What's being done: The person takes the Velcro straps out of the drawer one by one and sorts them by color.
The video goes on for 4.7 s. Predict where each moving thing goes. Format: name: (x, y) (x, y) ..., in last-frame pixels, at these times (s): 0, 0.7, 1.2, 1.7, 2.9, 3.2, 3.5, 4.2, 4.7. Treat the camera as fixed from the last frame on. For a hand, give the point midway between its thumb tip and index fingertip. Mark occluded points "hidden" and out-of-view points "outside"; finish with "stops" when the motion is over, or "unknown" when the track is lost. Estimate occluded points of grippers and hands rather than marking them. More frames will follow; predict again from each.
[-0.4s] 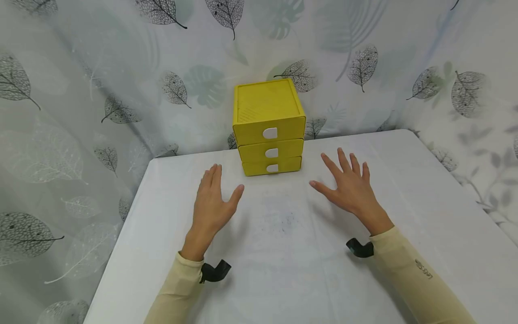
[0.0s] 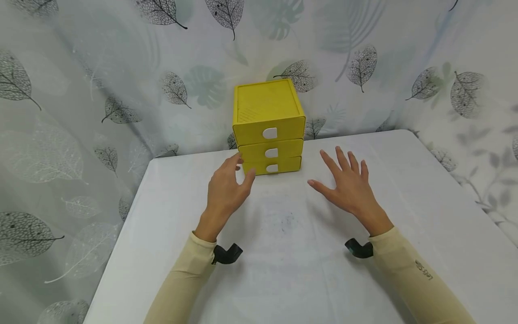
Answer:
yellow plastic drawer with white handle: (270, 131) (270, 131) (270, 131) (271, 131) (272, 137) (273, 143) (274, 148) (273, 153) (274, 159)
left hand: (249, 162) (267, 146) (269, 140) (274, 138) (276, 147) (277, 154) (278, 161) (280, 175) (283, 186)
right hand: (319, 168) (315, 162) (311, 156) (310, 150) (309, 141) (309, 137) (309, 136) (301, 137) (297, 143)

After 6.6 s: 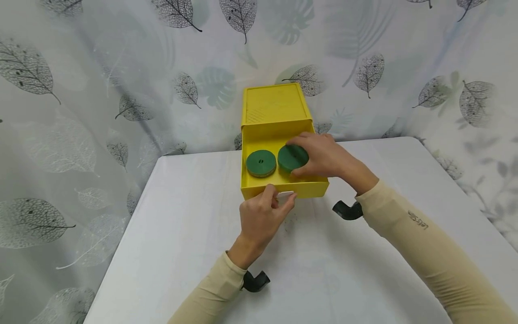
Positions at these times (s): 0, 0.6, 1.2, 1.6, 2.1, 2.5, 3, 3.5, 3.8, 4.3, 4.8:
green Velcro strap roll: (293, 158) (299, 149) (314, 141) (323, 138) (333, 135) (336, 135) (333, 143) (331, 150) (331, 153) (330, 158) (329, 161)
right hand: (292, 160) (296, 151) (309, 142) (318, 139) (329, 135) (334, 135) (331, 144) (329, 151) (330, 153) (330, 159) (329, 162)

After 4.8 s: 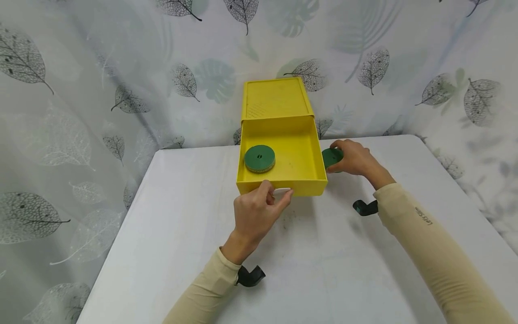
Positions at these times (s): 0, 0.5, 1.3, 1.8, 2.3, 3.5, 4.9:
green Velcro strap roll: (331, 158) (330, 162) (330, 167) (329, 171) (331, 174) stops
right hand: (331, 159) (331, 163) (332, 169) (331, 172) (329, 167) (324, 126) (280, 148)

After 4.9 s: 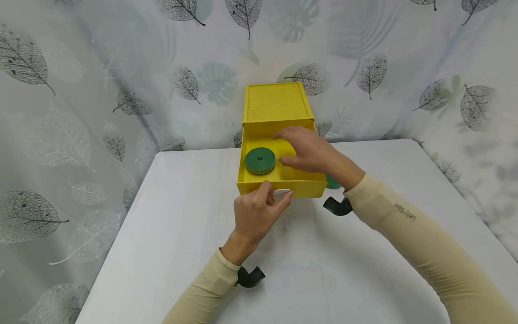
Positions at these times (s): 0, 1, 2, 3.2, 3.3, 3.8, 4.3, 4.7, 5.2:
green Velcro strap roll: (260, 160) (260, 160) (261, 164) (272, 150) (274, 150) (282, 145) (292, 141) (300, 138) (314, 134)
right hand: (280, 150) (265, 163) (263, 168) (275, 153) (277, 152) (285, 148) (295, 144) (304, 140) (317, 137)

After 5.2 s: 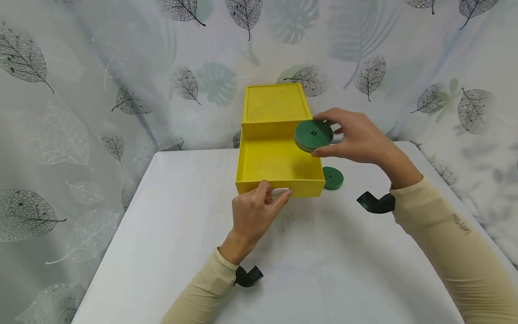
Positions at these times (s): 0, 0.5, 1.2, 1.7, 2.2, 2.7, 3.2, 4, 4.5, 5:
green Velcro strap roll: (313, 135) (328, 133) (343, 136) (347, 139) (350, 143) (355, 148) (356, 157) (358, 168) (357, 173) (357, 177)
right hand: (316, 138) (329, 136) (345, 137) (349, 140) (352, 145) (357, 149) (359, 158) (361, 168) (362, 173) (362, 177)

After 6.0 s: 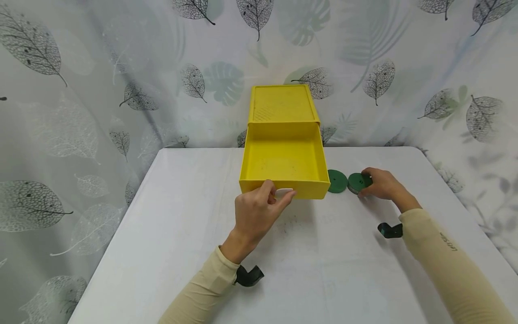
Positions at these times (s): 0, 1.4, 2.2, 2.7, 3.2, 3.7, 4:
yellow plastic drawer with white handle: (284, 164) (286, 161) (286, 152) (285, 147) (284, 141) (284, 136) (284, 133)
left hand: (286, 198) (288, 194) (289, 174) (288, 162) (284, 148) (279, 145) (276, 147)
right hand: (364, 185) (350, 162) (320, 180) (304, 181) (294, 180) (289, 181) (286, 179)

